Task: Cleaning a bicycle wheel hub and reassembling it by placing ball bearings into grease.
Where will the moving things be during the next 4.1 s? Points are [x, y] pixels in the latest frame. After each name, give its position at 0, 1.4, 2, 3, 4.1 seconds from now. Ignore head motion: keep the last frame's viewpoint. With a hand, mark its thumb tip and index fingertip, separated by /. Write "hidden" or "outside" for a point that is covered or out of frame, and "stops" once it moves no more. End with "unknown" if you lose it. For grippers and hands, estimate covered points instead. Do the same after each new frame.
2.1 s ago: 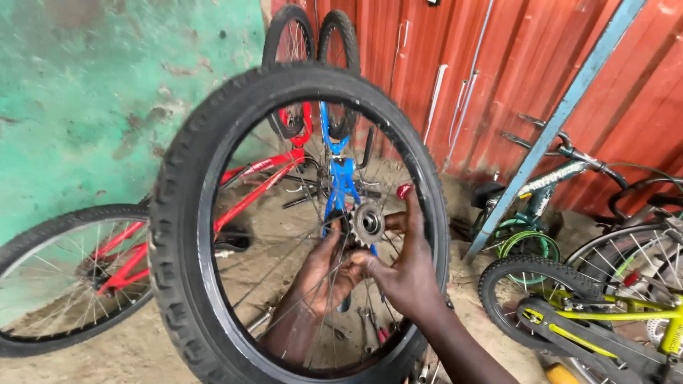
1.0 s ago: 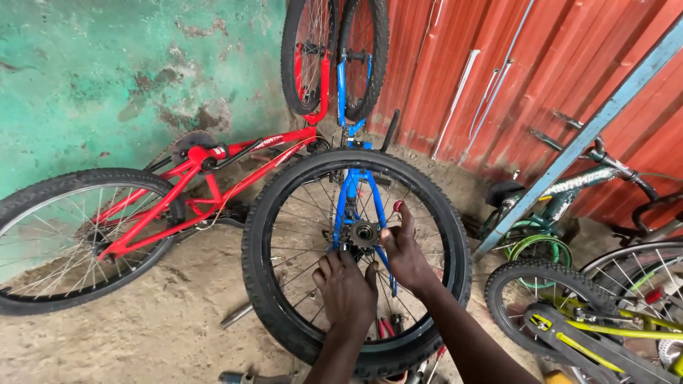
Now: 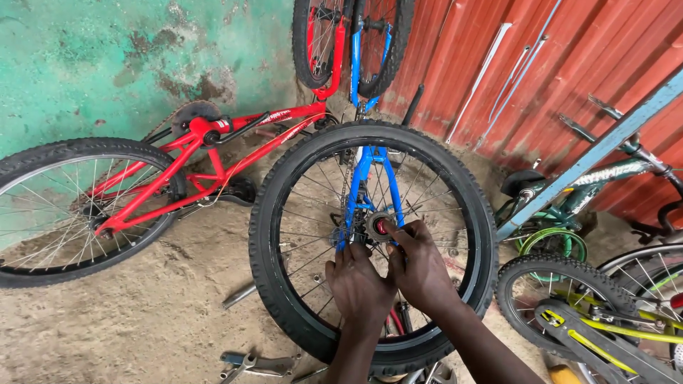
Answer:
left hand: [388, 256]/[367, 257] [397, 264]/[369, 257] [397, 261]/[370, 259] [392, 266]/[371, 260] [389, 271]/[373, 266]
right hand: [396, 253]/[386, 225] [395, 232]/[380, 235] [392, 226]/[374, 231] [412, 249]/[390, 224] [411, 258]/[388, 231]

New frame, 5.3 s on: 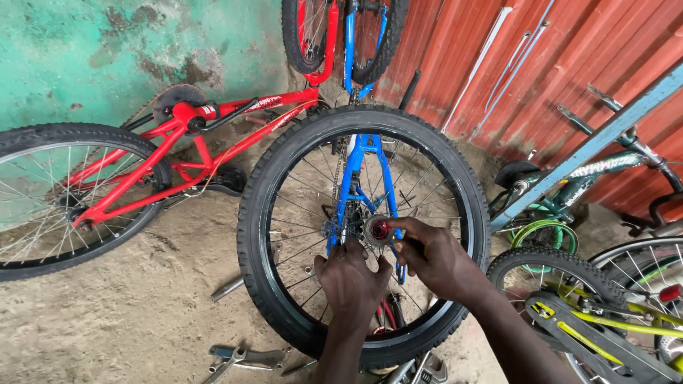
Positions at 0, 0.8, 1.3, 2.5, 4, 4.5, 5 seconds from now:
bicycle wheel with black rim and knobby tire: [364, 237] [361, 236] [362, 234] [365, 227] [373, 218] stops
left hand: [383, 258]/[358, 251] [376, 252]/[354, 253] [357, 255]/[357, 253] [385, 274]/[355, 245] [377, 276]/[347, 257] stops
right hand: [401, 248]/[384, 227] [411, 227]/[400, 232] [436, 223]/[392, 222] [519, 227]/[492, 235] [371, 349]/[372, 343] [370, 362]/[378, 347] [363, 348]/[366, 347]

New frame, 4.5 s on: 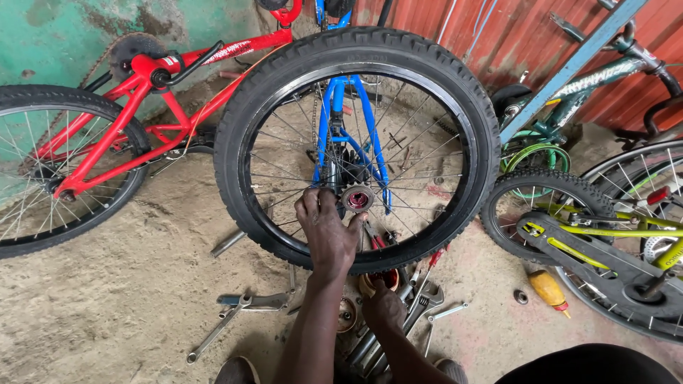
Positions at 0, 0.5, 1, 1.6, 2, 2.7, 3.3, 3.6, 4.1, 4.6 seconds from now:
bicycle wheel with black rim and knobby tire: [356, 155] [357, 155] [354, 155] [361, 158] [372, 183] [358, 160] [349, 145] [350, 113] [347, 129] [356, 107]
left hand: [365, 214]/[335, 199] [364, 214]/[335, 199] [365, 215]/[336, 201] [355, 216]/[338, 210] [354, 231]/[337, 220] [363, 217]/[347, 206] [343, 158]/[346, 150] [315, 114]/[323, 110] [317, 137]/[322, 124] [349, 104]/[342, 88]
right hand: [368, 296]/[375, 282] [360, 284]/[364, 283] [362, 286]/[364, 283] [352, 307]/[362, 295] [464, 274]/[438, 255] [482, 207]/[474, 211] [474, 201]/[458, 202] [442, 194]/[440, 196] [424, 216]/[423, 219] [443, 206]/[427, 200]

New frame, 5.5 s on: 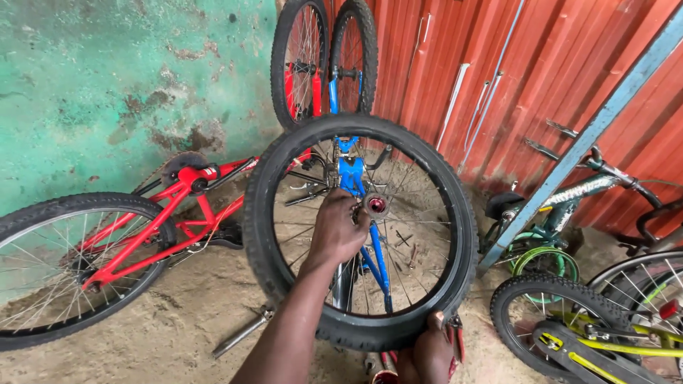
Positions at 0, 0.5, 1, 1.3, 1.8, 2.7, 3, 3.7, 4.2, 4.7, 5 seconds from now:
bicycle wheel with black rim and knobby tire: [361, 231] [362, 240] [364, 253] [361, 264] [362, 270] [353, 272] stops
small round tin of ball bearings: outside outside outside outside outside outside outside [259, 313] [311, 268] [328, 256] [342, 268]
left hand: [361, 214]/[356, 213] [348, 228]/[349, 211] [279, 313]/[275, 326] [283, 337]/[295, 331] [263, 366]/[289, 356] outside unknown
right hand: [443, 318]/[426, 309] [435, 320]/[419, 320] [438, 341]/[432, 341] [468, 379]/[435, 343] outside outside outside/[339, 376] [314, 279]/[301, 256] [354, 288]/[355, 237] [351, 290]/[346, 244] [353, 282]/[355, 236]

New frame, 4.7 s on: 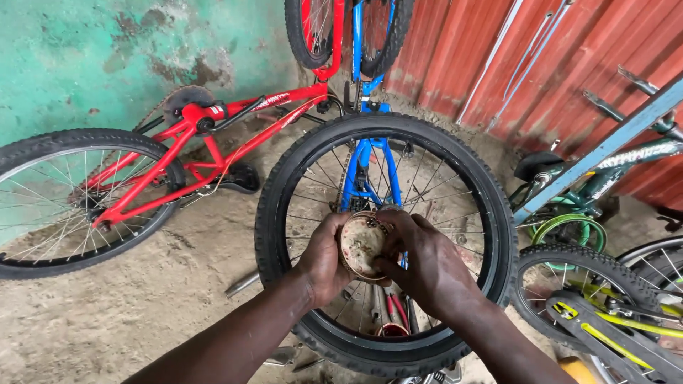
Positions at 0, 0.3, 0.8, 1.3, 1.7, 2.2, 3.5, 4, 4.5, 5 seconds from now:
small round tin of ball bearings: [369, 246] [386, 264] [391, 283] [370, 264] [371, 256] [363, 256] [365, 267] [368, 260] stops
left hand: [345, 213]/[380, 224] [364, 207]/[404, 237] [393, 264]/[399, 253] [368, 242]/[371, 241] [362, 234]/[365, 241] [356, 230]/[358, 241] [358, 245]/[357, 256] [358, 235]/[359, 250] stops
right hand: [383, 270]/[381, 219] [386, 263]/[393, 212] [388, 251]/[406, 208] [418, 231]/[406, 215] [408, 256]/[386, 247] [408, 254]/[380, 251] [404, 249]/[396, 228] [402, 248]/[397, 230] [411, 254]/[399, 234] [412, 243]/[398, 226]

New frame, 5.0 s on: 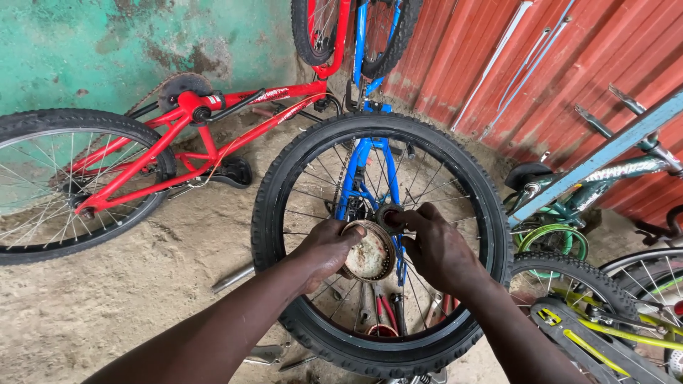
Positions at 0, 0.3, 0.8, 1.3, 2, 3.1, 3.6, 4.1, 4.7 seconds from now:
right hand: [408, 241]/[395, 224] [404, 242]/[391, 224] [405, 241]/[388, 224] [403, 249]/[378, 245] [405, 256]/[379, 257] [404, 232]/[397, 223] [423, 228]/[394, 227] [427, 220]/[403, 224] [419, 224]/[399, 225]

